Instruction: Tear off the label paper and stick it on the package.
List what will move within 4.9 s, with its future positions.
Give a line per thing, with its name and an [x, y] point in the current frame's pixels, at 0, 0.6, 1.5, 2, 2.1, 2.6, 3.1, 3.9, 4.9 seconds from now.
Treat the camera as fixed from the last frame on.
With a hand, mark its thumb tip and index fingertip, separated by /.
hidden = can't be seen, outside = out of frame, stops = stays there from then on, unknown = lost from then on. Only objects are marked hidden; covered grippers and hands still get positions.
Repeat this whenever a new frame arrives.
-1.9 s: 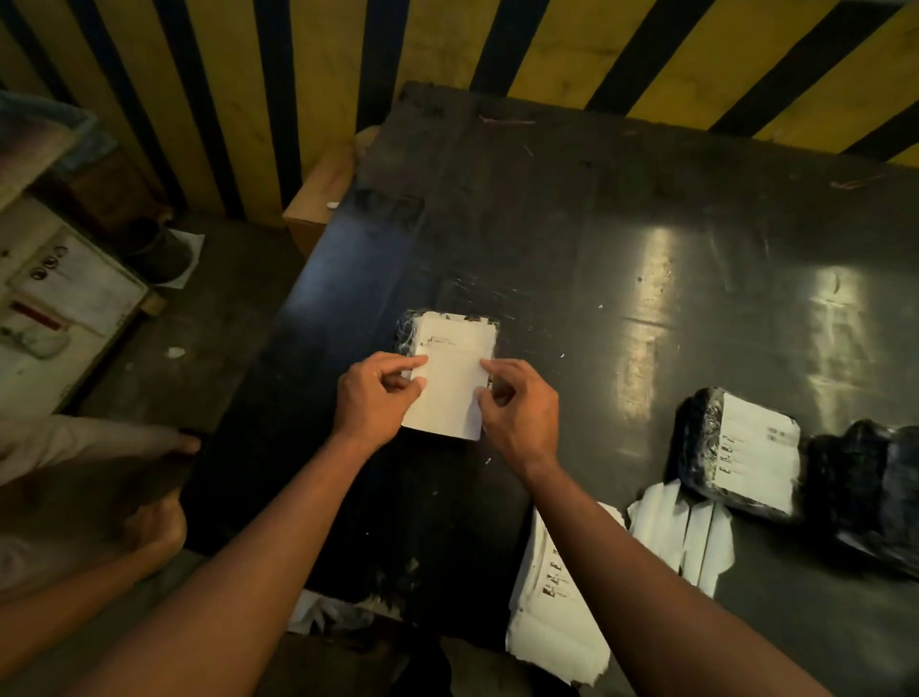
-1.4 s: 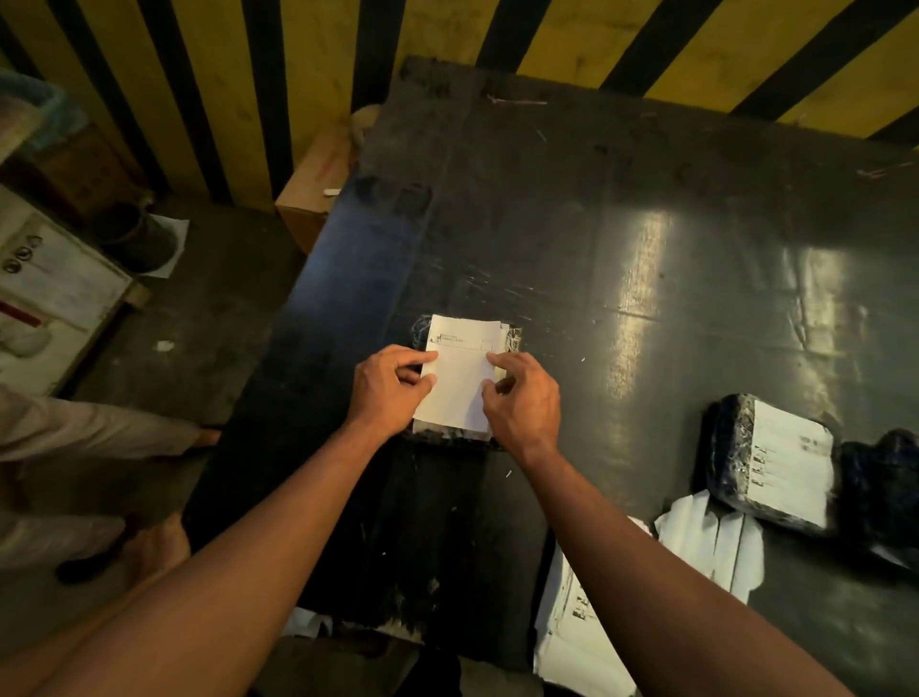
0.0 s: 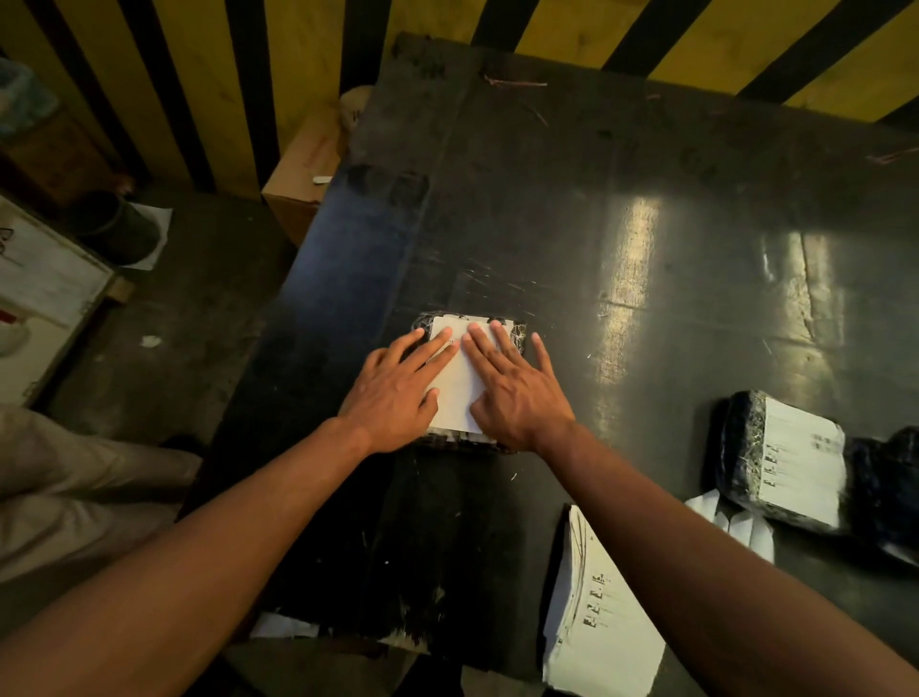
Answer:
left hand: [440, 389]/[453, 334] [443, 397]/[440, 333] [446, 397]/[440, 332] [446, 399]/[438, 334] [447, 398]/[439, 333] [445, 399]/[438, 336] [443, 404]/[451, 348] [442, 466]/[449, 395] [463, 398]/[474, 344]
right hand: [474, 390]/[470, 329] [483, 394]/[495, 336] [502, 406]/[508, 356] [500, 438]/[500, 392] [474, 449]/[469, 400] [467, 486]/[462, 424] [499, 440]/[489, 391] [491, 434]/[483, 389] [493, 435]/[483, 387]

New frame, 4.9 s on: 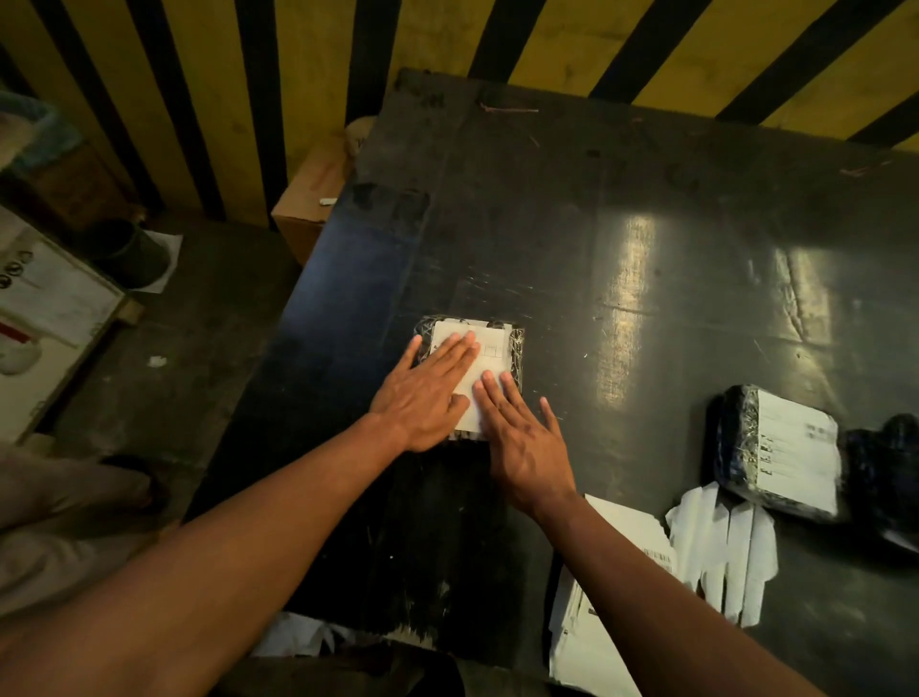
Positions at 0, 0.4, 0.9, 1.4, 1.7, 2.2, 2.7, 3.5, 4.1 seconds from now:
white shipping label with faint print: [470, 375] [470, 375] [470, 375] [466, 375] [469, 369] [564, 346] [830, 430] [871, 465] [871, 465]
black package in shiny crinkled wrap: [470, 378] [470, 378] [470, 378] [467, 378] [469, 374] [560, 350] [816, 432] [866, 466] [866, 466]
left hand: [465, 389]/[475, 338] [485, 381]/[490, 330] [442, 347]/[436, 302] [448, 418]/[435, 355] [449, 407]/[437, 341] [536, 387]/[523, 311] [773, 470]/[770, 387] [709, 516]/[704, 448] [585, 618]/[593, 562]
right hand: [494, 424]/[484, 378] [493, 424]/[482, 380] [489, 422]/[482, 377] [482, 420]/[491, 370] [481, 413]/[495, 353] [574, 395]/[593, 328] [815, 484]/[839, 417] [808, 533]/[821, 474] [647, 611]/[659, 578]

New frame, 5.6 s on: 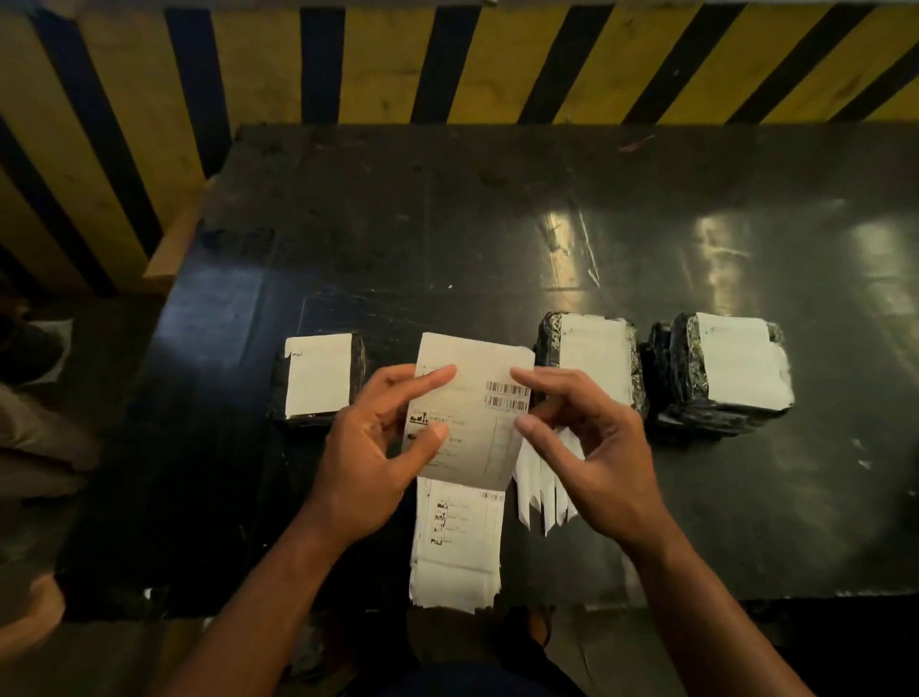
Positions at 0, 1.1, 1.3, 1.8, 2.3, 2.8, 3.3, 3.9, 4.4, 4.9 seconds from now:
white shipping label with barcodes: [465, 411] [456, 402] [458, 401] [459, 404] [470, 418] [526, 430] [526, 440] [499, 406] [438, 387] [407, 386]
translucent label backing paper: hidden hidden hidden hidden hidden hidden [535, 455] [527, 430] [501, 396] [517, 397]
left hand: [442, 433]/[448, 373] [427, 429]/[437, 362] [429, 428]/[440, 361] [435, 426]/[444, 363] [444, 429]/[455, 370] [512, 390]/[502, 364] [494, 382]/[482, 352] [474, 385]/[466, 353] [397, 383]/[397, 357] [344, 396]/[333, 372]
right hand: [522, 420]/[520, 375] [543, 366]/[536, 342] [543, 364]/[535, 341] [545, 367]/[538, 340] [544, 368]/[551, 346] [517, 377]/[541, 348] [521, 380]/[518, 377] [508, 375]/[507, 358] [526, 389]/[534, 361] [556, 398]/[577, 368]

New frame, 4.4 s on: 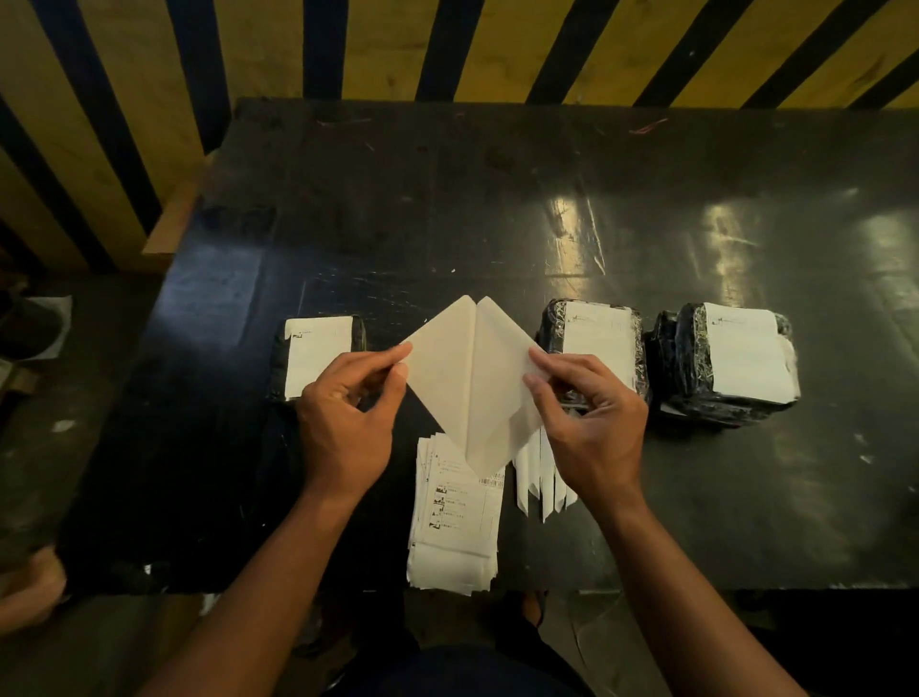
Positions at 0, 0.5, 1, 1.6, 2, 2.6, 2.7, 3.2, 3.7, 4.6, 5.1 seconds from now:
white shipping label with barcodes: [441, 371] [408, 369] [370, 401] [436, 402] [427, 364] [372, 354] [363, 355] [333, 386] [318, 357] stops
translucent label backing paper: [504, 382] [519, 383] [580, 426] [540, 456] [556, 448] stops
left hand: [399, 366]/[399, 340] [344, 378]/[334, 354] [353, 395]/[352, 372] [414, 392]/[406, 355] [406, 354]/[398, 325] [332, 357]/[323, 330] [327, 365]/[315, 328] [307, 396]/[301, 366] [294, 367]/[293, 340] [299, 373]/[292, 343] [296, 376]/[293, 340]
right hand: [530, 376]/[539, 347] [560, 386]/[583, 355] [579, 415]/[585, 389] [530, 450]/[533, 427] [427, 428]/[421, 395] [407, 360]/[400, 333] [399, 361]/[392, 335] [353, 393]/[356, 365] [331, 357]/[341, 329] [331, 361]/[344, 336] [320, 367]/[317, 325]

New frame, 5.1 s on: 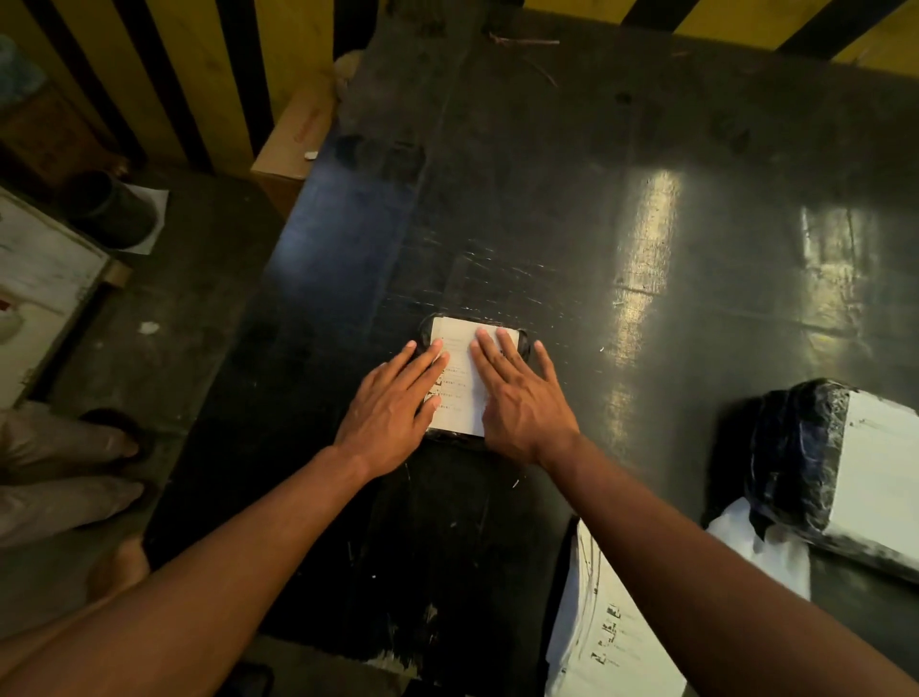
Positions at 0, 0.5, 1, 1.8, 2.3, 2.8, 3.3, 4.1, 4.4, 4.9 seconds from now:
left hand: [438, 397]/[442, 349] [438, 395]/[439, 347] [439, 394]/[441, 346] [437, 397]/[441, 347] [436, 397]/[441, 348] [437, 398]/[439, 350] [409, 491]/[413, 427] [463, 419]/[467, 359] [451, 410]/[437, 348] [456, 358]/[454, 305]
right hand: [476, 399]/[477, 337] [497, 398]/[542, 340] [503, 408]/[511, 358] [484, 429]/[479, 388] [481, 466]/[479, 414] [486, 444]/[487, 388] [482, 457]/[485, 390] stops

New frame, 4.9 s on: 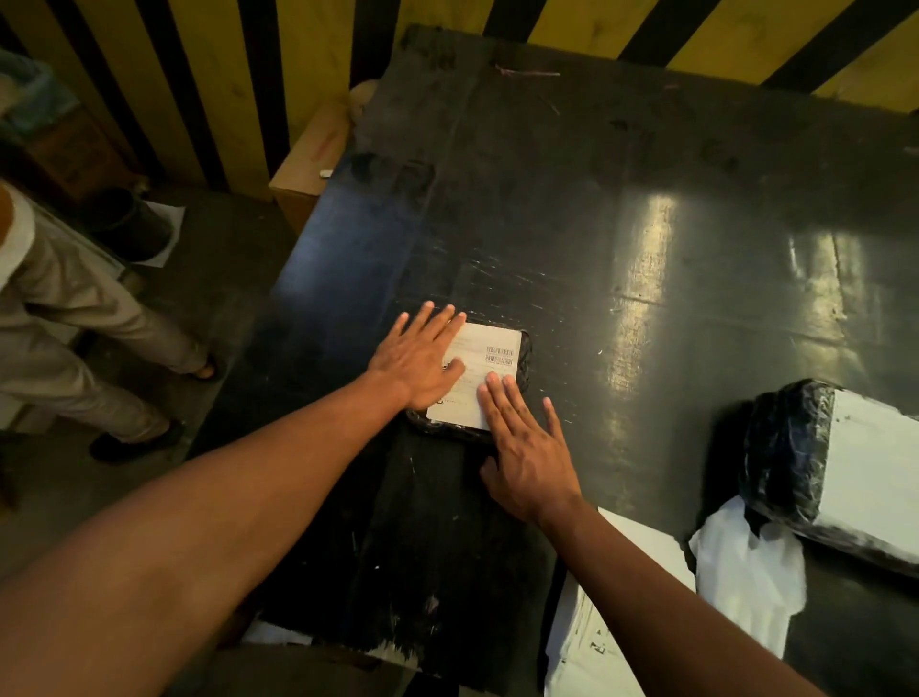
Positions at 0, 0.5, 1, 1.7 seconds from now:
black plastic-wrapped package: [471, 381] [473, 381] [517, 380] outside
white shipping label with barcodes: [474, 377] [474, 375] [518, 377] outside
left hand: [461, 356]/[459, 307] [453, 401]/[450, 342] [498, 409]/[486, 335] [902, 505]/[908, 412]
right hand: [488, 455]/[489, 383] [485, 402]/[503, 349] [536, 403]/[557, 344] outside

